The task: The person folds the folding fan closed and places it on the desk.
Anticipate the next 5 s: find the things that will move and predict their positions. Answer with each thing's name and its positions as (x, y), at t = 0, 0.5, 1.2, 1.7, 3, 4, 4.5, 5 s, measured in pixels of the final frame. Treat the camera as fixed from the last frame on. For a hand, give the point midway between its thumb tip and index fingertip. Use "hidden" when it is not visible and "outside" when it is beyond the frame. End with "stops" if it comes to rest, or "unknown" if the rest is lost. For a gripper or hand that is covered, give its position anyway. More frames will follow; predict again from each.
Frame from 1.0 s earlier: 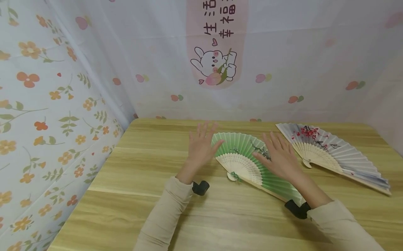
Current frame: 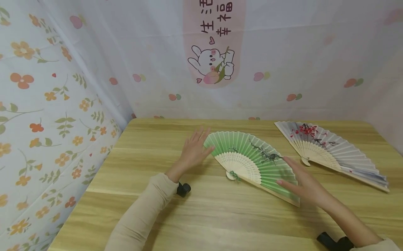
left hand: (214, 138) (211, 138) (210, 136) (207, 137) (208, 142) stops
right hand: (284, 168) (297, 176) (306, 190) (307, 192) (304, 194) (304, 192) stops

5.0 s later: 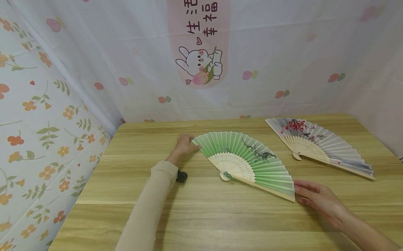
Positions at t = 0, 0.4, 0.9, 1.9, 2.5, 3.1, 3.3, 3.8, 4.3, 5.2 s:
green folding fan: (241, 157) (240, 157) (240, 157) (241, 157) (240, 158) (239, 158) (238, 159) (235, 160) (235, 160) (232, 156)
left hand: (200, 143) (199, 143) (199, 144) (198, 143) (199, 144) (197, 144) (195, 145) (192, 148) (190, 149) (184, 151)

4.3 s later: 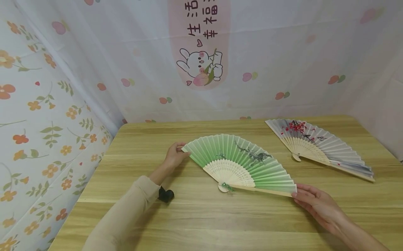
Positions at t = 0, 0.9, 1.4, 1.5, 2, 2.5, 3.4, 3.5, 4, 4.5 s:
green folding fan: (234, 160) (231, 157) (229, 156) (229, 155) (227, 152) (226, 145) (226, 143) (226, 142) stops
left hand: (190, 149) (184, 151) (181, 154) (180, 154) (178, 154) (174, 149) stops
right hand: (297, 190) (299, 182) (297, 175) (297, 174) (294, 168) (294, 159) (296, 154) (296, 154) (294, 152) (291, 147)

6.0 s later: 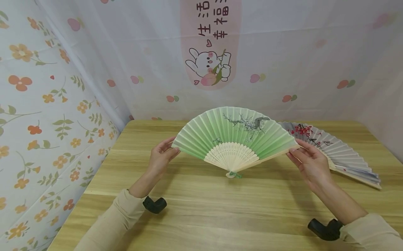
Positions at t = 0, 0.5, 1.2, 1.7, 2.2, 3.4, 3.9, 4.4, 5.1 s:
green folding fan: (232, 137) (232, 140) (235, 146) (234, 146) (233, 148) (231, 150) stops
left hand: (178, 143) (180, 142) (187, 142) (187, 141) (190, 141) (193, 140) (196, 138) (200, 137) (203, 135)
right hand: (295, 144) (294, 144) (291, 144) (288, 142) (286, 142) (278, 139) (276, 139) (275, 139) (272, 138)

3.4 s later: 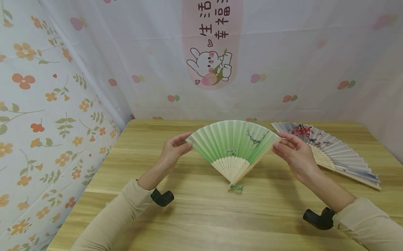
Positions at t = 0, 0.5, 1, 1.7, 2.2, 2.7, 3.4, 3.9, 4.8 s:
left hand: (194, 139) (197, 137) (200, 137) (204, 134) (206, 133) (208, 133) (213, 131) (214, 131) (219, 130)
right hand: (279, 139) (276, 139) (275, 139) (272, 137) (268, 136) (264, 135) (260, 135) (256, 135) (255, 134)

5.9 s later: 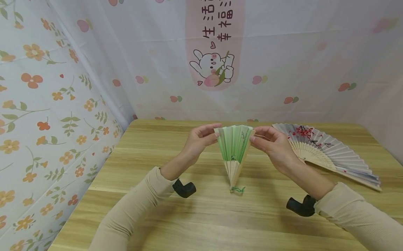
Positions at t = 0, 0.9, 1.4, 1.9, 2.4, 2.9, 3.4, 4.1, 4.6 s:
left hand: (222, 130) (221, 130) (222, 130) (223, 131) (225, 131) (226, 131) (227, 131) (230, 134) (233, 134)
right hand: (255, 135) (255, 134) (256, 133) (254, 134) (250, 136) (249, 136) (249, 136) (247, 138) (246, 138)

